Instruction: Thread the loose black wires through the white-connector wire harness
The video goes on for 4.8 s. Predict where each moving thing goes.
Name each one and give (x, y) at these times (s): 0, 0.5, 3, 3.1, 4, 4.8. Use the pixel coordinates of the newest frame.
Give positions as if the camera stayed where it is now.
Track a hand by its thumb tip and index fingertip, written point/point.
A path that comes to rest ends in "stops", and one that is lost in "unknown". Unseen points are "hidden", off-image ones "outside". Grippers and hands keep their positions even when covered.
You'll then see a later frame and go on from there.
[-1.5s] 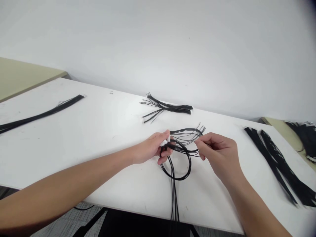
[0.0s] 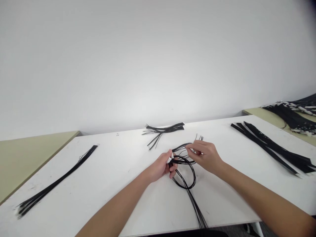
black wire harness with white connectors: (180, 161) (181, 164) (166, 145) (166, 144) (168, 145) (168, 145)
left hand: (172, 148)/(175, 162) (174, 149)/(176, 163) (154, 140)/(161, 156) (154, 139)/(162, 153) (157, 139)/(168, 151) (157, 139)/(169, 151)

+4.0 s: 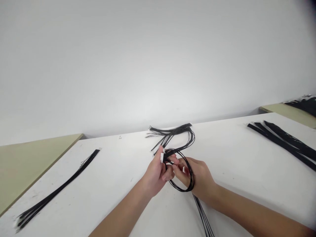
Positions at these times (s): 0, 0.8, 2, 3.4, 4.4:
black wire harness with white connectors: (175, 153) (175, 153) (177, 157) (177, 160) (177, 157)
left hand: (162, 145)/(175, 161) (162, 145)/(176, 160) (167, 146)/(170, 159) (168, 148)/(169, 157) (165, 145)/(166, 155)
right hand: (177, 166)/(181, 174) (180, 163)/(179, 170) (199, 135)/(195, 136) (191, 158)/(195, 164) (187, 147)/(191, 140)

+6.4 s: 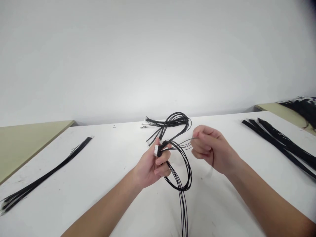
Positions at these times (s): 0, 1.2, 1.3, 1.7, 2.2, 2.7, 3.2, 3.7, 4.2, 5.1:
black wire harness with white connectors: (173, 145) (175, 152) (175, 152) (174, 152) (174, 154) (176, 156) (172, 144) (171, 141) (171, 142) (171, 143)
left hand: (160, 138)/(168, 149) (162, 138)/(166, 159) (162, 138)/(166, 159) (162, 139)/(165, 160) (166, 142)/(167, 163) (168, 145)/(168, 165) (159, 137)/(164, 153) (156, 136)/(163, 149) (157, 136)/(165, 150) (160, 138)/(167, 150)
right hand: (196, 135)/(195, 140) (189, 143)/(189, 148) (189, 144)/(190, 149) (188, 144)/(189, 148) (184, 143)/(184, 147) (178, 147)/(177, 151) (193, 138)/(195, 132) (171, 157)/(172, 162) (174, 157)/(172, 157) (191, 134)/(191, 134)

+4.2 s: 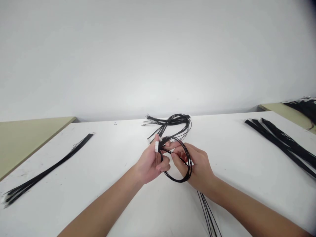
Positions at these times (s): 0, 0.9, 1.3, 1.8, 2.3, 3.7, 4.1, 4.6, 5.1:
black wire harness with white connectors: (173, 140) (173, 141) (174, 143) (175, 148) (176, 152) (177, 156) (175, 146) (174, 142) (173, 140)
left hand: (159, 134)/(167, 148) (161, 136)/(169, 148) (162, 136)/(167, 152) (164, 136)/(167, 158) (165, 138)/(168, 161) (168, 144)/(167, 170) (161, 136)/(166, 157) (160, 137)/(165, 151) (159, 136)/(165, 149)
right hand: (175, 155)/(174, 155) (194, 132)/(193, 132) (212, 120)/(208, 119) (199, 132)/(199, 135) (197, 146)/(199, 151) (179, 144)/(179, 149) (188, 137)/(192, 128) (184, 134)/(187, 147) (178, 151)/(174, 146)

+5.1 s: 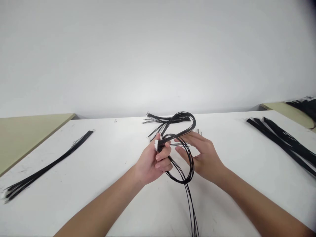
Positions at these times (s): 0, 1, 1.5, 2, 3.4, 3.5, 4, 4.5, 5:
black wire harness with white connectors: (174, 138) (175, 140) (177, 145) (179, 151) (180, 154) (180, 154) (180, 153) (171, 136) (174, 137)
left hand: (160, 134)/(166, 147) (162, 134)/(170, 148) (163, 135)/(169, 155) (167, 137)/(167, 161) (170, 141)/(171, 166) (170, 141)/(170, 166) (169, 140)/(172, 162) (156, 131)/(163, 142) (160, 133)/(168, 144)
right hand: (180, 149)/(176, 144) (222, 127)/(219, 134) (225, 114)/(213, 114) (196, 137)/(199, 144) (184, 145)/(181, 147) (183, 144)/(181, 147) (182, 145)/(180, 149) (182, 143)/(183, 148) (175, 153)/(171, 153)

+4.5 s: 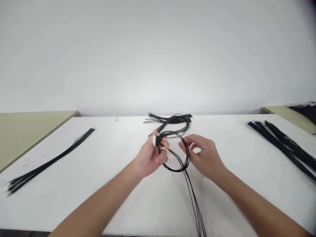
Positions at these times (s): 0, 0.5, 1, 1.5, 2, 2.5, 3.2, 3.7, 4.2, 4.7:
black wire harness with white connectors: (172, 135) (174, 137) (174, 137) (175, 137) (175, 139) (176, 143) (178, 150) (179, 151) (179, 152) (179, 154)
left hand: (157, 130)/(164, 141) (161, 132)/(168, 143) (162, 133)/(168, 143) (162, 132)/(169, 146) (162, 132)/(172, 150) (163, 134)/(169, 152) (165, 138)/(167, 169) (166, 139)/(167, 171) (167, 139)/(167, 170) (170, 142)/(170, 173)
right hand: (182, 143)/(183, 148) (175, 152)/(171, 152) (179, 150)/(174, 152) (180, 150)/(182, 159) (206, 126)/(202, 128) (221, 116)/(212, 115) (200, 147)/(210, 155) (199, 147)/(210, 155) (198, 146)/(209, 154) (186, 146)/(183, 146)

